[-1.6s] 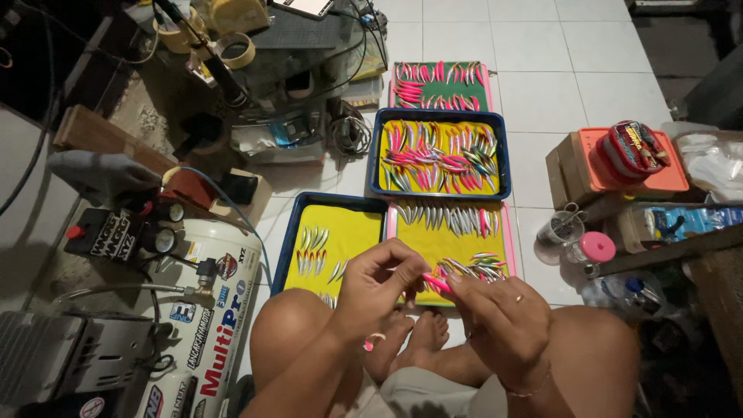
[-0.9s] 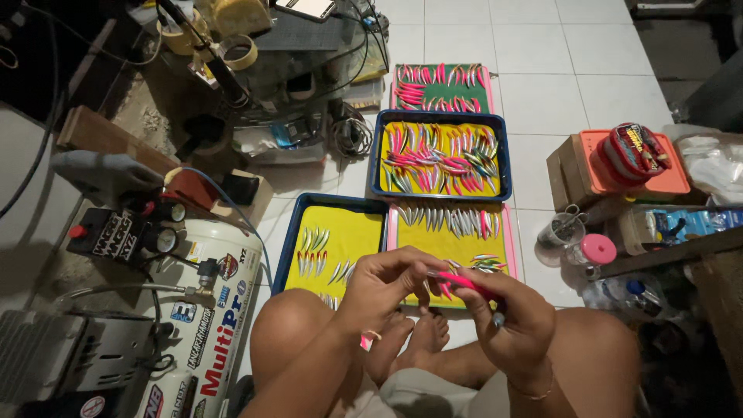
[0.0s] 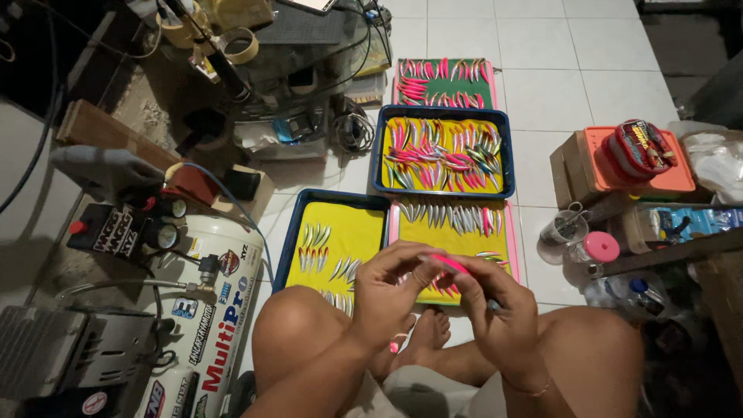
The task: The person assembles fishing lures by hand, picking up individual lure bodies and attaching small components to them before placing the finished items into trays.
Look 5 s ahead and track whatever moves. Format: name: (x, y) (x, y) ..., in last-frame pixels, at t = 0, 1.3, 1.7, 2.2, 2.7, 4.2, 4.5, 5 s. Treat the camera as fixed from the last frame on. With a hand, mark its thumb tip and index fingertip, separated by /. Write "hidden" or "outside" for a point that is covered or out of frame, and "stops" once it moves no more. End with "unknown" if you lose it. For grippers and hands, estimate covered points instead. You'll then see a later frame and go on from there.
pink and silver fishing lure: (445, 262) (211, 169) (324, 240) (333, 242) stops
pink and silver fishing lure: (499, 219) (499, 219) (499, 219) (491, 215) (473, 193) (452, 267) stops
left hand: (440, 265)/(441, 256) (228, 197)/(229, 191) (322, 251)/(321, 253) (329, 247)/(329, 261) (292, 210)/(304, 224) (447, 274)/(449, 258) stops
right hand: (461, 278)/(449, 260) (508, 213)/(510, 215) (482, 235)/(489, 234) (483, 235)/(490, 236) (474, 206)/(476, 208) (464, 274)/(460, 254) (464, 268)/(458, 253) (462, 266)/(458, 245)

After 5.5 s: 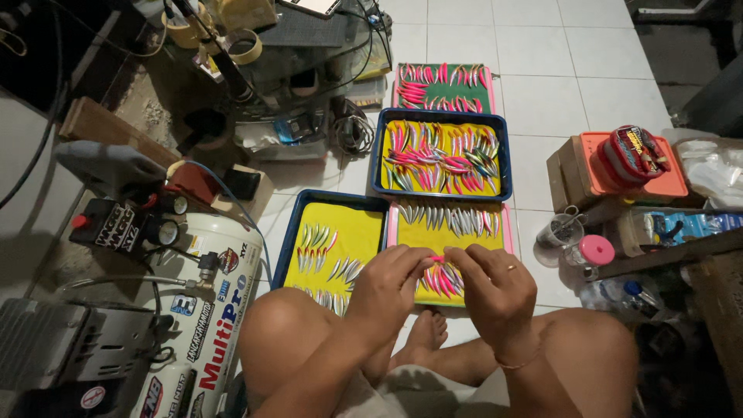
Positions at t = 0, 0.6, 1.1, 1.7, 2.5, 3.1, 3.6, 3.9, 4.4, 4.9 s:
pink and silver fishing lure: (435, 259) (439, 267) (424, 246) (420, 245) (424, 245) (417, 258) (437, 268) (448, 276) (445, 276) (423, 279)
small craft knife: hidden (483, 282) (475, 280) (475, 287) (474, 277) (484, 264) (479, 278) (503, 269) (524, 281) (518, 281)
left hand: (430, 265)/(433, 259) (434, 268)/(435, 269) (425, 248)/(435, 242) (427, 253)/(426, 242) (431, 256)/(435, 234) (439, 269)/(435, 259) (434, 265)/(447, 271) (450, 285)/(459, 274) (445, 283)/(457, 273) (440, 282)/(446, 267)
right hand: (455, 257)/(451, 253) (455, 274)/(450, 266) (449, 264)/(446, 271) (441, 276)/(440, 266) (448, 267)/(445, 273) (457, 258)/(450, 270) (454, 263)/(451, 261) (477, 255)/(468, 261) (496, 255)/(488, 249) (459, 268)/(445, 265)

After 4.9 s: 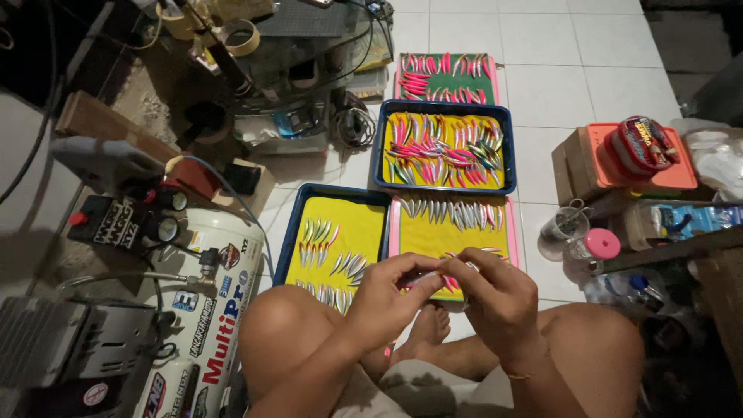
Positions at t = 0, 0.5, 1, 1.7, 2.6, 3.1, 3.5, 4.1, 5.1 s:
pink and silver fishing lure: (423, 278) (440, 273) (441, 274) (445, 277) (443, 273) (424, 259) (431, 257) (431, 263) (434, 275)
small craft knife: (520, 280) (515, 280) (500, 276) (504, 276) (522, 278) (492, 288) (466, 297) (466, 311) (483, 302)
left hand: (440, 280)/(446, 264) (444, 279)/(450, 264) (443, 281)/(442, 270) (447, 285)/(438, 275) (452, 277)/(456, 263) (411, 245)/(413, 242) (416, 249)/(424, 245) (413, 251)/(424, 247) (415, 258)/(413, 258)
right hand: (459, 267)/(445, 264) (486, 252)/(482, 249) (465, 257)/(462, 270) (472, 256)/(466, 271) (487, 250)/(481, 252) (379, 339)/(373, 311) (444, 272)/(442, 254) (443, 278)/(441, 258) (443, 280)/(432, 274)

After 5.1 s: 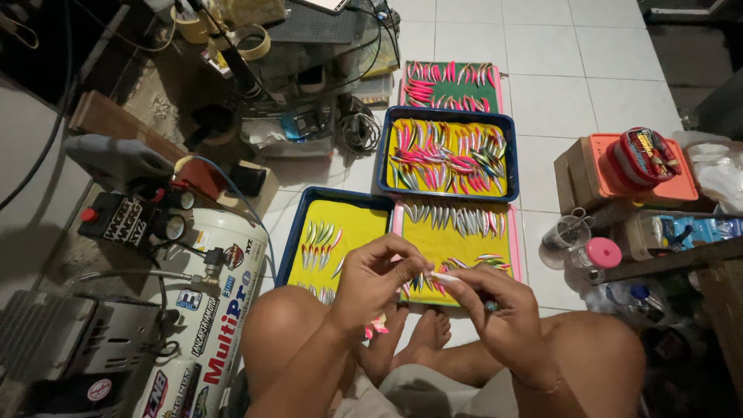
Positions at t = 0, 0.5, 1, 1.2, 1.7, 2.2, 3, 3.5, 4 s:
pink and silver fishing lure: (442, 278) (439, 283) (467, 255) (456, 255) (453, 276) (455, 276) (448, 276) stops
small craft knife: (490, 305) (469, 299) (511, 279) (497, 270) (478, 287) (471, 284) stops
black smartphone with lit screen: hidden hidden hidden hidden hidden (6, 57) (79, 26) (105, 30) (122, 25)
left hand: (424, 261)/(421, 261) (428, 276)/(426, 272) (271, 205)/(273, 206) (140, 200)/(175, 234) outside (185, 28)/outside (321, 36)/outside (84, 32)/(104, 22) (118, 22)/outside
right hand: (450, 283)/(440, 277) (444, 294)/(435, 279) (486, 264)/(473, 256) (467, 265)/(453, 233) (451, 279)/(448, 286) (445, 276)/(449, 292) (451, 277)/(453, 292) (447, 275)/(453, 295) (448, 276)/(455, 298)

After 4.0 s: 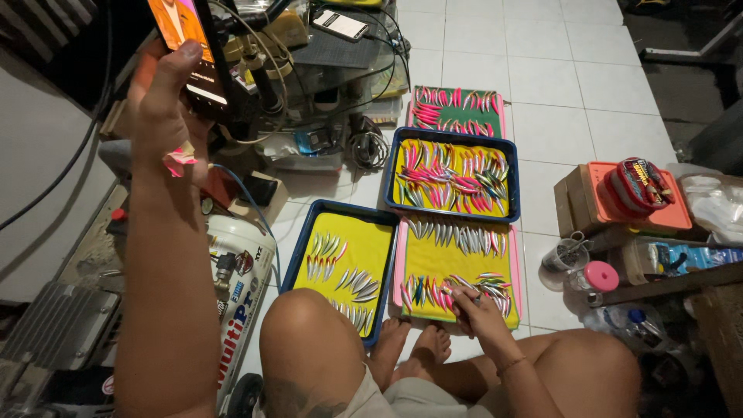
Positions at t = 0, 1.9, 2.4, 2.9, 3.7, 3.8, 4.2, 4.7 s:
pink and silver fishing lure: (449, 290) (449, 285) (455, 269) (485, 242) (469, 292) (468, 291) (468, 299) (463, 293)
small craft knife: (475, 300) (477, 300) (482, 300) (531, 296) (505, 340) (503, 340) (504, 347) (495, 346)
right hand: (452, 290)/(458, 312) (452, 287)/(446, 294) (462, 285)/(457, 277) (496, 267)/(492, 258) (474, 310)/(475, 291) (474, 312)/(475, 291) (474, 318)/(473, 298) (471, 311)/(473, 292)

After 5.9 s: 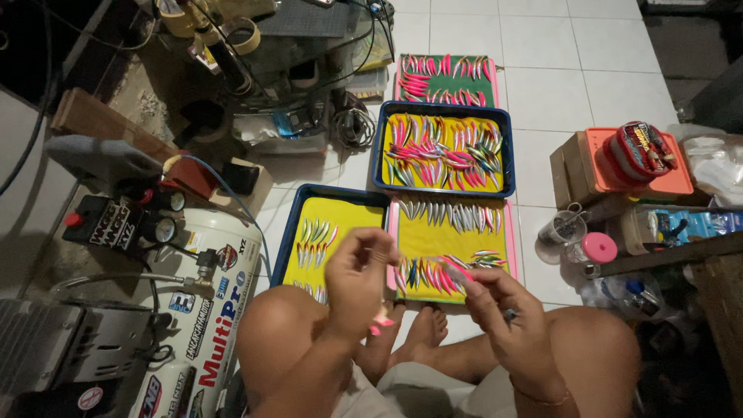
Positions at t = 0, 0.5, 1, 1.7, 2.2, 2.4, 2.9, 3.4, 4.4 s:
pink and silver fishing lure: (457, 273) (426, 264) (453, 275) (445, 267) (279, 198) (314, 229) (330, 247) (338, 234) hidden
pink and silver fishing lure: (497, 217) (497, 217) (497, 217) (497, 217) (497, 217) (497, 217) (497, 217) (493, 215) (451, 210)
small craft knife: (509, 315) (492, 307) (501, 289) (503, 283) (569, 205) hidden hidden hidden (486, 257)
left hand: (389, 245)/(395, 255) (411, 245)/(428, 252) (455, 281)/(451, 298) (440, 275)/(441, 285) (276, 218)/(282, 220) (308, 243)/(309, 242) (329, 251)/(332, 251) (333, 237)/(332, 253) (417, 215)/(407, 180)
right hand: (471, 287)/(463, 281) (465, 279)/(465, 298) (469, 275)/(467, 253) (467, 262)/(465, 261) (537, 186)/(535, 194) (513, 199)/(517, 201) (491, 236)/(496, 236) (487, 231)/(491, 234) (456, 240)/(459, 235)

